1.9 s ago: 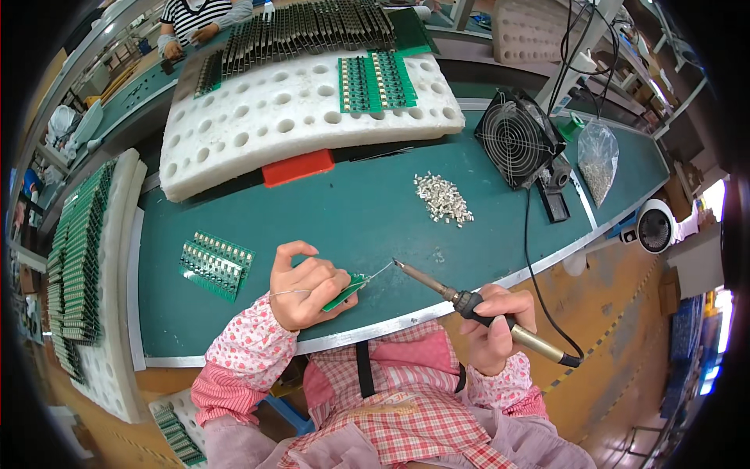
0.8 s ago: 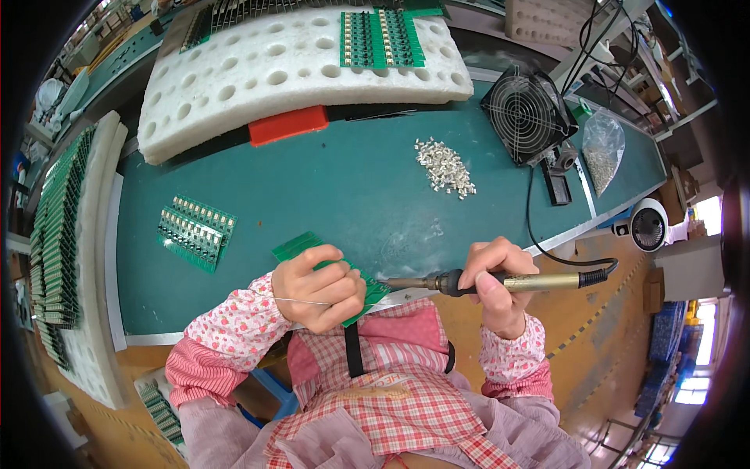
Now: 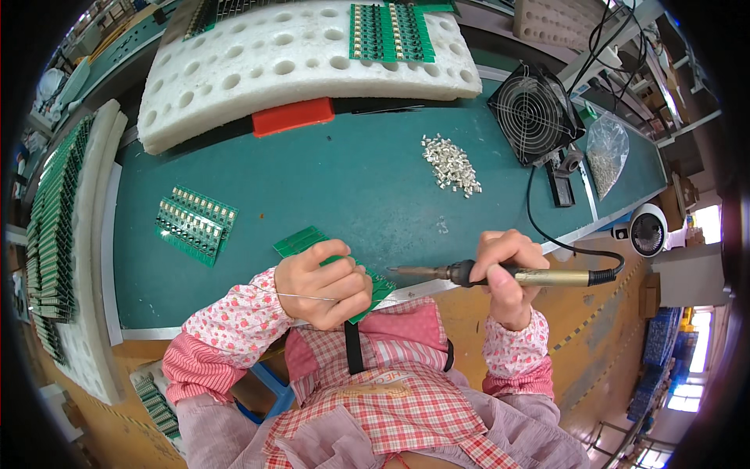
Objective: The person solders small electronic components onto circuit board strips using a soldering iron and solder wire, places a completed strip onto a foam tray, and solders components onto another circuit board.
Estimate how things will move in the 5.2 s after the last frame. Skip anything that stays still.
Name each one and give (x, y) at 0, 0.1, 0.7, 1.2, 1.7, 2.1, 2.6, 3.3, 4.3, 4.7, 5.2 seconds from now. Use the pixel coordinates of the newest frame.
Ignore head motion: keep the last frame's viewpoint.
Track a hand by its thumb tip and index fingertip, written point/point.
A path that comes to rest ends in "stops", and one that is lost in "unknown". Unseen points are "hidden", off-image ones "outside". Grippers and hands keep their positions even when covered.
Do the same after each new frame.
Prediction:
soldering iron: (483, 274) (487, 272) (467, 197) (451, 210) (447, 198) (441, 211) (441, 209) (440, 210) (433, 216) (464, 204) (468, 197)
green circuit board strip: (334, 271) (334, 271) (304, 226) (315, 232) (337, 240) (339, 219) (355, 228) (355, 231) (357, 237) (345, 216) (355, 219)
solder wire: (304, 296) (304, 296) (311, 183) (321, 162) (349, 173) (266, 225) (287, 217) (292, 210) (292, 213) (279, 220) (279, 225)
right hand: (481, 275)/(473, 276) (492, 268)/(481, 268) (453, 196)/(461, 185) (436, 216)/(442, 206) (446, 205)/(442, 188) (430, 221)/(433, 206) (399, 222)/(423, 196) (392, 219)/(417, 190) (392, 218)/(420, 201) (455, 210)/(461, 196) (458, 202)/(462, 190)

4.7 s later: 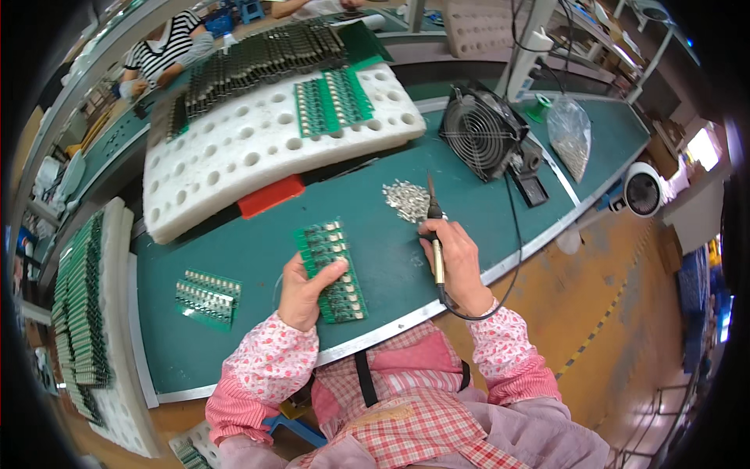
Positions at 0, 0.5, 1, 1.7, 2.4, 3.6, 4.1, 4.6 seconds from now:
soldering iron: (436, 237) (440, 229) (451, 235) (402, 253) (405, 265) (432, 241) (436, 237) (447, 238)
left hand: (342, 266)/(337, 249) (351, 262)/(350, 250) (355, 264)/(353, 252) (353, 272)/(347, 256) (360, 281)/(352, 264) (345, 266)/(347, 250) (339, 255)/(343, 244) (341, 254)/(345, 245)
right hand: (431, 244)/(430, 230) (433, 236)/(432, 225) (444, 242)/(445, 232) (367, 264)/(388, 242) (371, 276)/(388, 255) (426, 247)/(422, 235) (423, 244)/(426, 231) (436, 249)/(438, 236)

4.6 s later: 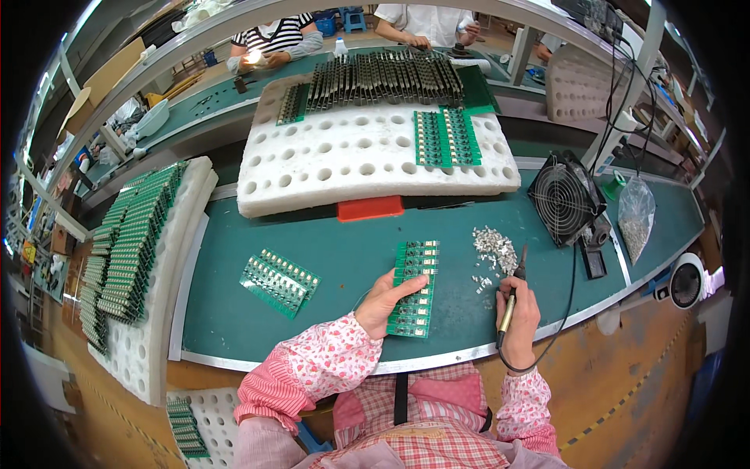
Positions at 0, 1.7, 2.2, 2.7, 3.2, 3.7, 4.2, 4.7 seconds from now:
soldering iron: (514, 288) (515, 304) (516, 310) (519, 304) (495, 302) (485, 295) (487, 286) (478, 306)
small silver connector: hidden hidden hidden (490, 302) (462, 302) (445, 305) stops
left hand: (422, 278)/(426, 272) (421, 286)/(422, 275) (417, 282)/(416, 274) (433, 292)/(431, 278) (437, 301)/(434, 284) (430, 300)/(428, 283) (436, 311)/(432, 291) (435, 312)/(435, 295)
right hand: (502, 296)/(507, 284) (506, 306)/(511, 295) (505, 312)/(511, 301) (497, 306)/(508, 295) (464, 307)/(480, 296) (449, 308)/(470, 286) (449, 307)/(472, 275) (447, 312)/(468, 294)

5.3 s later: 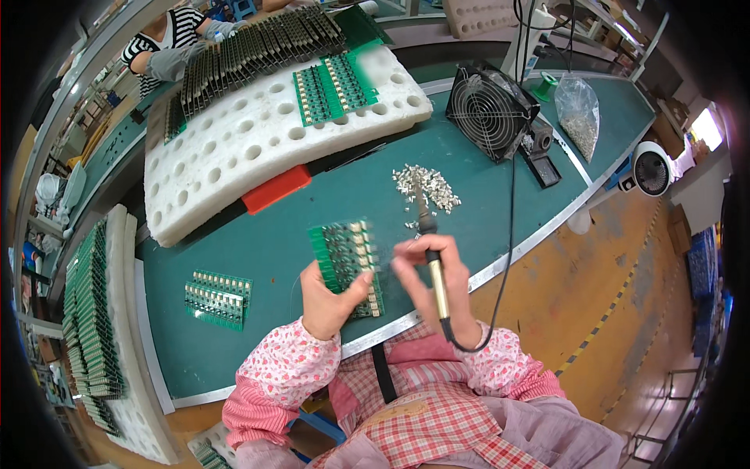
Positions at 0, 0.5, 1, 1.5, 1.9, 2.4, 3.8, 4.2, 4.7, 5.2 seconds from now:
soldering iron: (432, 254) (433, 231) (435, 235) (450, 244) (433, 244) (421, 247) (441, 222) (420, 206) (424, 249) (412, 243)
green circuit board strip: (348, 269) (338, 250) (350, 250) (357, 255) (345, 251) (346, 251) (333, 254) (338, 253) stops
small silver connector: hidden hidden hidden (414, 251) (387, 248) (374, 261) hidden hidden hidden hidden
small silver connector: hidden hidden hidden hidden hidden hidden hidden hidden (389, 263) (368, 267)
left hand: (371, 277)/(366, 262) (347, 255)/(341, 229) (360, 255)/(356, 231) (370, 258)/(366, 237) (360, 257)/(353, 234) (364, 264)/(353, 239) (356, 259)/(342, 242) (361, 260)/(347, 243) (365, 258)/(352, 240) (358, 258)/(346, 241)
right hand: (402, 262)/(415, 247) (423, 240)/(423, 229) (423, 242)/(422, 232) (417, 255)/(429, 237) (399, 254)/(409, 235) (381, 262)/(402, 237) (430, 226)/(432, 217) (416, 212)/(411, 198) (395, 267)/(403, 244) (374, 267)/(391, 235)

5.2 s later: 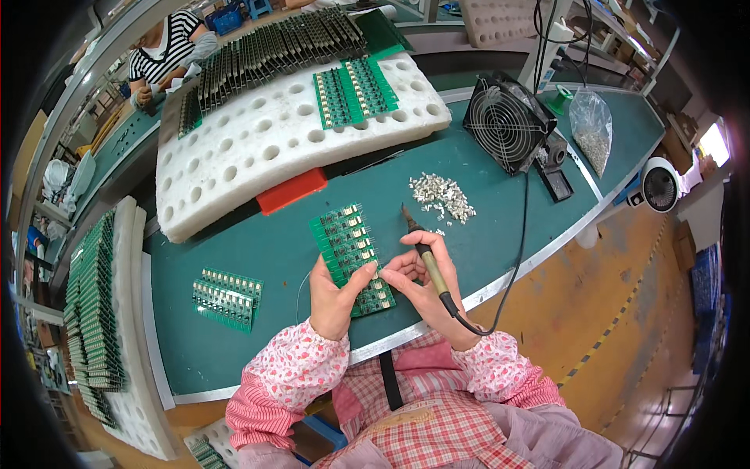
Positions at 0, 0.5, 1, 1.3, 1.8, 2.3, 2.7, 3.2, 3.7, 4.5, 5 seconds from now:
green circuit board strip: (352, 259) (355, 259) (360, 252) (359, 251) (332, 238) (333, 240) (340, 243) (354, 243) (363, 249) stops
solder wire: (300, 287) (301, 285) (303, 284) (303, 286) (288, 278) (294, 279) (299, 280) (305, 280) (307, 287) stops
small silver connector: (380, 273) (386, 270) (392, 267) (393, 269) (387, 269) (388, 266) (388, 264) (389, 261) (394, 269) stops
left hand: (370, 264)/(358, 247) (379, 270)/(364, 245) (382, 277)/(366, 237) (382, 275)/(367, 240) (355, 254)/(338, 229) (350, 256)/(333, 227) (353, 262)/(339, 232) (374, 264)/(362, 237) (385, 272)/(371, 243) (383, 274)/(371, 244) (385, 278)/(375, 247)
right hand: (385, 274)/(404, 243) (392, 271)/(406, 237) (397, 267)/(411, 232) (397, 267)/(413, 235) (405, 270)/(410, 258) (399, 265)/(406, 254) (390, 266)/(401, 252) (394, 267)/(407, 250) (401, 268)/(413, 248) (402, 269)/(414, 237) (403, 268)/(414, 235)

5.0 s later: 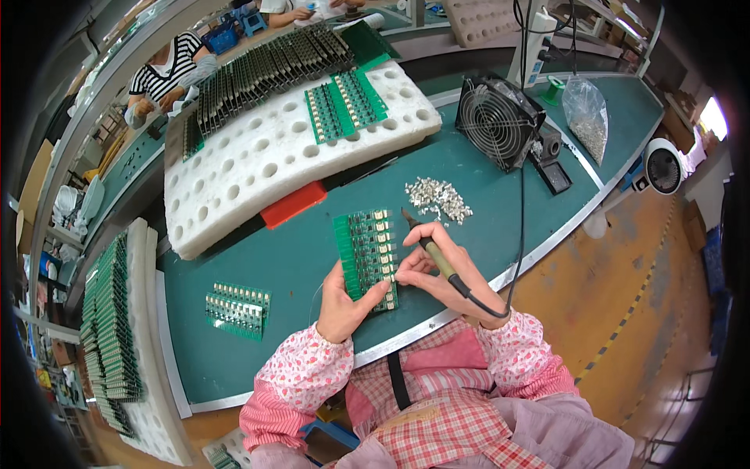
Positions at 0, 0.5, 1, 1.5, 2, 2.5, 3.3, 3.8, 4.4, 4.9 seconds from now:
soldering iron: (427, 243) (426, 245) (427, 258) (435, 265) (432, 255) (428, 274) (460, 231) (415, 233) (436, 253) (419, 255)
green circuit board strip: (367, 259) (362, 259) (355, 263) (355, 268) (352, 267) (353, 270) (349, 257) (340, 256) (336, 248) (340, 258)
solder wire: (315, 294) (311, 298) (307, 297) (310, 299) (310, 300) (309, 301) (308, 300) hidden hidden (301, 303)
left hand: (387, 284)/(376, 255) (386, 279)/(375, 260) (383, 285)/(375, 268) (384, 285)/(379, 268) (383, 288)/(376, 271) (386, 292)/(378, 276) (375, 275)/(358, 256) (362, 269)/(345, 245) (363, 265)/(347, 243) (367, 270)/(353, 255)
right hand: (403, 274)/(411, 241) (397, 275)/(410, 243) (394, 282)/(408, 254) (399, 279)/(417, 256) (396, 283)/(412, 253) (394, 290)/(410, 268) (447, 241)/(450, 229) (414, 244)/(413, 231) (425, 263)/(428, 253) (410, 264)/(409, 255)

